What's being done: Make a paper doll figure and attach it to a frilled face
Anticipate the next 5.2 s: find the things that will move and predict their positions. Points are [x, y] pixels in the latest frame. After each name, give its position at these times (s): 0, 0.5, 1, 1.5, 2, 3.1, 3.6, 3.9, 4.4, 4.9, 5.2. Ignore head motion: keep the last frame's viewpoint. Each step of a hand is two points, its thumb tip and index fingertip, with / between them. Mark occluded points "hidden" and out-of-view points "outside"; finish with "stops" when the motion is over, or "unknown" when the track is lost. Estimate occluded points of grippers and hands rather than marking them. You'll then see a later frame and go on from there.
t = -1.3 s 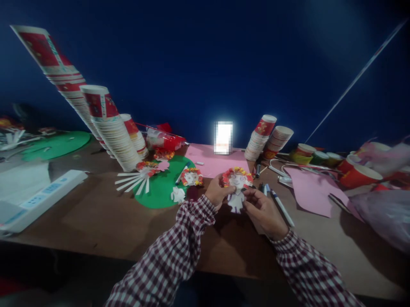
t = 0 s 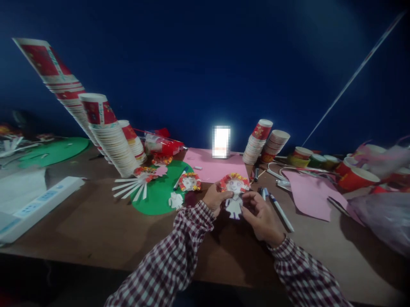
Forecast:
paper face with red and yellow frill: [234, 185] [229, 181] [224, 177] [231, 182] [231, 183] [235, 184] [224, 180] [216, 175] stops
white paper doll body: [234, 207] [231, 200] [228, 195] [232, 200] [234, 202] [236, 205] [227, 199] [220, 192] [219, 191] [220, 193] [220, 194]
left hand: [237, 194]/[233, 181] [231, 187]/[223, 174] [226, 183]/[217, 169] [231, 188]/[224, 172] [231, 190]/[224, 172] [236, 192]/[229, 176] [226, 187]/[219, 174] [218, 182]/[211, 168] [218, 181]/[213, 171] [221, 183]/[215, 170] [221, 184]/[215, 171]
right hand: [240, 207]/[243, 198] [245, 199]/[244, 196] [238, 201]/[237, 199] [236, 203]/[239, 203] [237, 204]/[242, 205] [241, 206]/[243, 208] [253, 206]/[250, 203] [275, 224]/[272, 219] [294, 239]/[288, 231] stops

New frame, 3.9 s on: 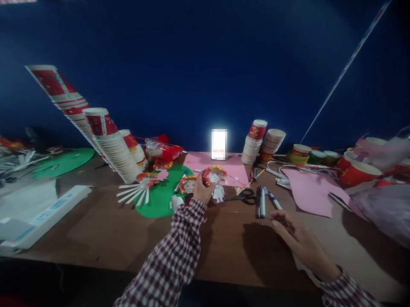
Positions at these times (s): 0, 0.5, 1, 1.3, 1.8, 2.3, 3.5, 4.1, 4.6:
paper face with red and yellow frill: [214, 177] [214, 176] [215, 177] [216, 177] [218, 180] [220, 181] stops
left hand: [217, 183]/[209, 170] [216, 182]/[211, 172] [218, 184]/[213, 172] [219, 185]/[213, 172] [220, 186]/[215, 174] [221, 187]/[216, 174] [221, 188]/[216, 173] [224, 187]/[217, 173] [225, 187]/[217, 174]
right hand: [272, 222]/[270, 218] [291, 236]/[287, 229] [290, 236]/[286, 230] [289, 234]/[286, 227] [291, 227]/[289, 221] [286, 212]/[288, 211] [272, 205]/[272, 198] [231, 198]/[231, 197] [227, 198]/[229, 200]

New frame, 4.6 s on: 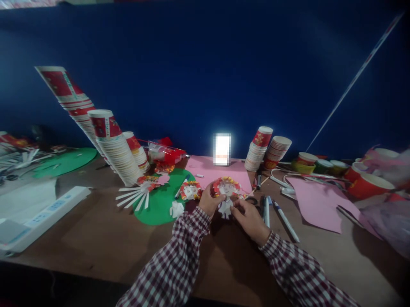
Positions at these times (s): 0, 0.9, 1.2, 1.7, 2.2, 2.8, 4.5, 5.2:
paper face with red and yellow frill: [225, 188] [230, 192] [230, 192] [231, 192] [201, 183] [169, 212] hidden [211, 209]
white paper doll body: [226, 207] [232, 214] [231, 214] [232, 214] [204, 205] [173, 241] hidden [213, 234]
left hand: [228, 195]/[220, 181] [233, 202]/[225, 184] [234, 202]/[225, 184] [233, 202]/[224, 184] [206, 192]/[199, 179] [176, 220]/[168, 205] unknown
right hand: [230, 207]/[232, 210] [231, 198]/[230, 201] [231, 199]/[231, 202] [231, 199]/[232, 203] [236, 199]/[235, 200] [254, 250]/[249, 252] [290, 182]/[287, 181] [299, 180]/[289, 181]

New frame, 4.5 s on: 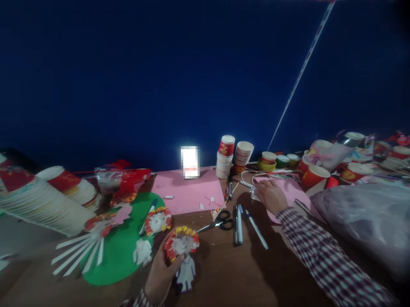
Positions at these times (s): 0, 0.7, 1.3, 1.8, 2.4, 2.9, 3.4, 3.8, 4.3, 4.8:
white paper doll body: hidden [185, 282] outside outside outside [193, 306] stops
white glue stick: [254, 191] [257, 202] [216, 265] [203, 259] [215, 262] [218, 264] [212, 275] [211, 272] [208, 275] [204, 279]
right hand: [256, 189]/[254, 188] [261, 193]/[253, 194] [207, 251]/[205, 253] [190, 270]/[194, 258] [210, 271]/[209, 265] [212, 267]/[212, 263] [211, 269]/[206, 256] [211, 265]/[207, 256] [206, 274]/[204, 266] [214, 265]/[209, 264]

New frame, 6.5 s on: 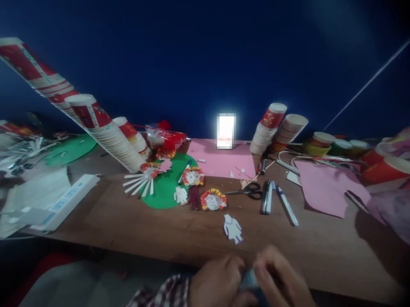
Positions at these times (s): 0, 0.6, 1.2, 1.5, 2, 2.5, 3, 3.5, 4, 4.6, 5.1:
white glue stick: [250, 282] [235, 231] [255, 213] [241, 212] [238, 211] [234, 216] [231, 215] stops
left hand: [251, 288]/[248, 277] [241, 237]/[245, 231] [225, 242]/[228, 234] [239, 255]/[234, 231] [237, 251]/[230, 236] stops
right hand: [257, 266]/[257, 281] [236, 252]/[242, 234] [256, 216]/[253, 208] [239, 215]/[237, 208] [234, 213]/[235, 205] [233, 218]/[230, 215] [229, 216]/[226, 213] stops

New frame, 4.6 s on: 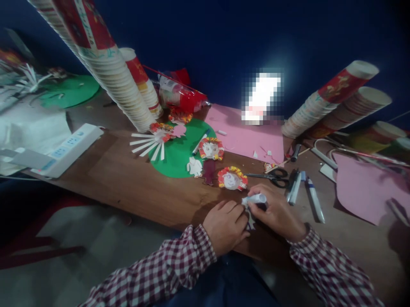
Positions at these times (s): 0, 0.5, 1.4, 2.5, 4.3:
paper face with red and yellow frill: [233, 179] [233, 179] [234, 178] [210, 184] [225, 184]
white glue stick: [254, 200] [252, 199] [277, 186] [267, 201] [263, 192]
left hand: [250, 235]/[246, 217] [250, 235]/[245, 218] [241, 193]/[239, 178] [219, 175]/[233, 174] [240, 176]/[241, 174]
right hand: [251, 201]/[249, 197] [250, 201]/[248, 197] [272, 186]/[272, 182] [259, 200]/[262, 196] [259, 192]/[259, 187]

